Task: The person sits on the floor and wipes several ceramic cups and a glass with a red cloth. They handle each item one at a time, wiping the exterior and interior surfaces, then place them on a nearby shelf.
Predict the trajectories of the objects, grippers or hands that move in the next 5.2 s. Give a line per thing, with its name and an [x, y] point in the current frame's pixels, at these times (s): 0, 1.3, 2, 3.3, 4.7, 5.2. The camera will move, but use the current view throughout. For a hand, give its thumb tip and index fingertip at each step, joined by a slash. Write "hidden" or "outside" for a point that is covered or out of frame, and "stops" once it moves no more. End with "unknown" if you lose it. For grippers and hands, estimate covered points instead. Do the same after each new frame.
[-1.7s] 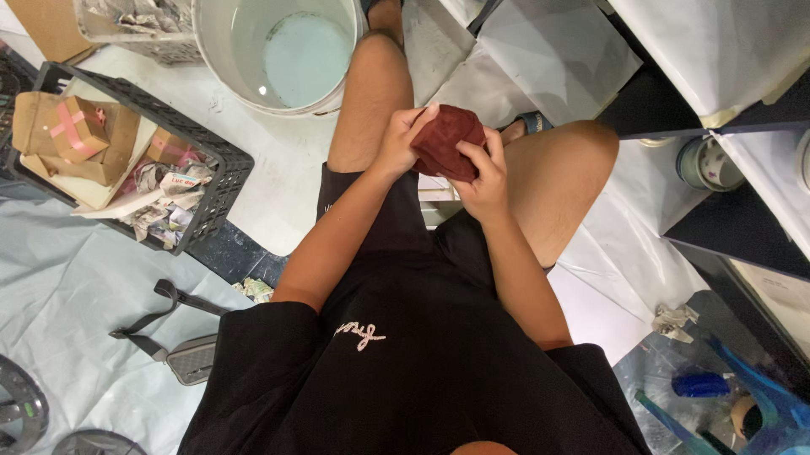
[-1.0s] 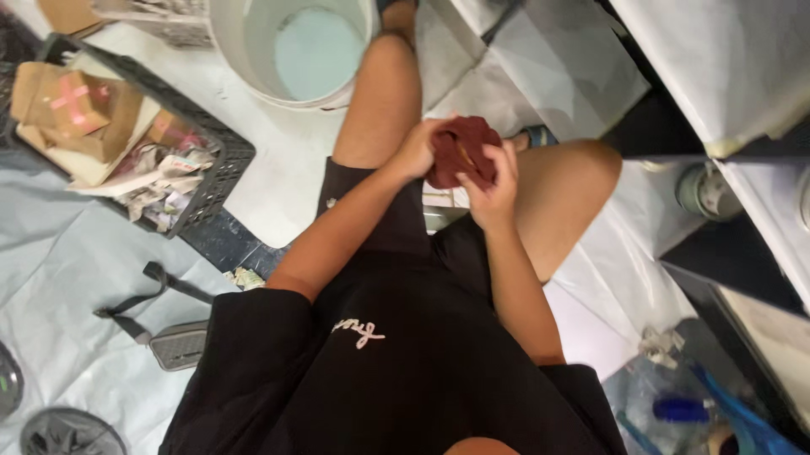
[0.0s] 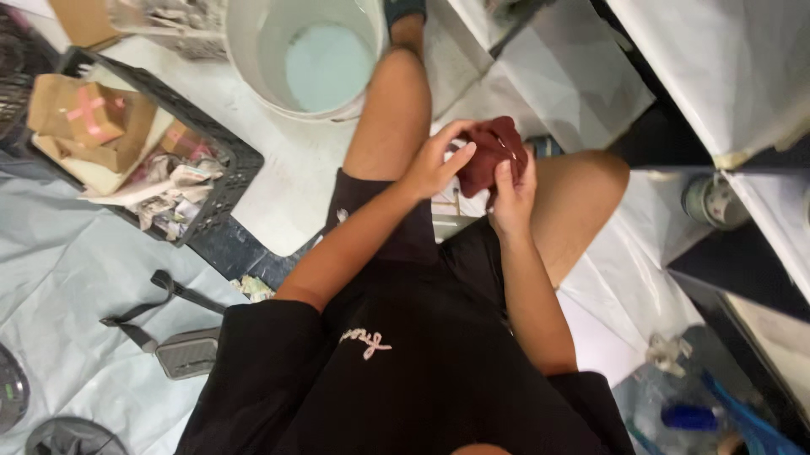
red cloth: [490, 154] [483, 150] [482, 150] [494, 161] [572, 281] [558, 276]
small brown ceramic cup: [505, 149] hidden hidden hidden [619, 200] [614, 195]
left hand: [477, 145]/[481, 118] [475, 151]/[479, 149] [467, 151]/[479, 143] [484, 167]/[492, 137] [575, 305]/[600, 282] [571, 263]/[573, 261]
right hand: [507, 160]/[510, 139] [490, 161]/[489, 151] [474, 171]/[494, 156] [522, 163]/[529, 142] [631, 201]/[664, 210] [627, 199]/[661, 218]

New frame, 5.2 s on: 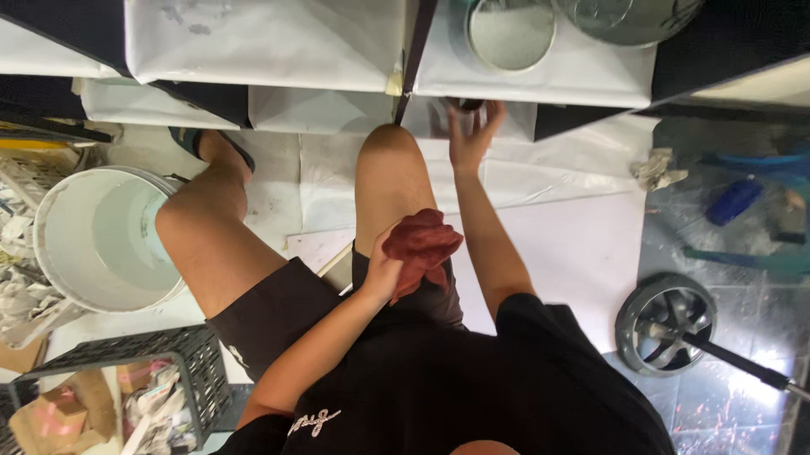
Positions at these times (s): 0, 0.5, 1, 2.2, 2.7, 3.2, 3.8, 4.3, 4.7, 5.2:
red cloth: [420, 248] [374, 205] [362, 201] [227, 268] [201, 308] [167, 292] [112, 269] [145, 262] [257, 213] [292, 246]
small brown ceramic cup: [468, 104] [484, 55] stops
clear drinking glass: hidden outside outside [101, 155] [125, 193] [184, 185] [267, 174] [274, 193] [286, 212] [301, 238]
left hand: [412, 235]/[427, 222] [366, 206]/[406, 193] [345, 186]/[366, 167] [204, 273]/[214, 249] [182, 324]/[190, 296] [175, 303]/[141, 301] [91, 259]/[93, 265] [85, 288]/[114, 273] [313, 236]/[289, 226] [345, 286]/[331, 239]
right hand: [459, 111]/[497, 95] [417, 137]/[417, 106] outside [174, 196]/[113, 99] [157, 179]/[127, 162] unknown

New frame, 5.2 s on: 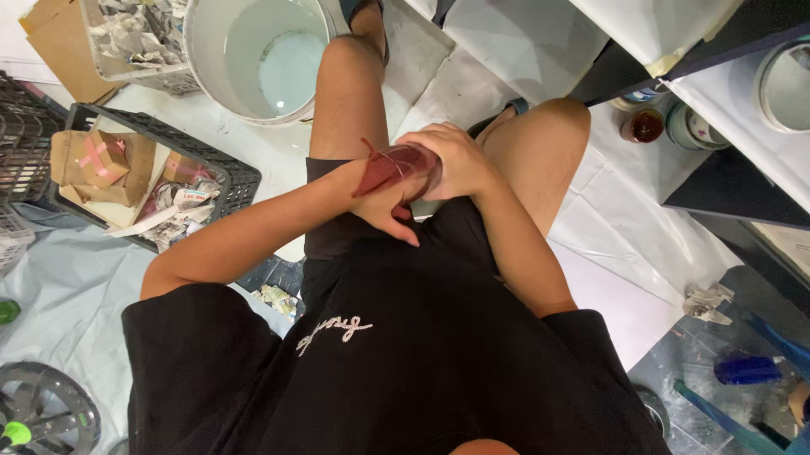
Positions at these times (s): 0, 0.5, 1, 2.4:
red cloth: [390, 171] [340, 146] [350, 176] [396, 167]
clear drinking glass: [411, 171] [390, 154] [387, 165] [431, 159]
left hand: [412, 238]/[424, 189] [358, 157]/[368, 166] [350, 203]/[375, 166] [419, 249]/[419, 161]
right hand: [416, 194]/[401, 142] [394, 191]/[393, 125] [420, 169]/[413, 129] [468, 144]/[448, 122]

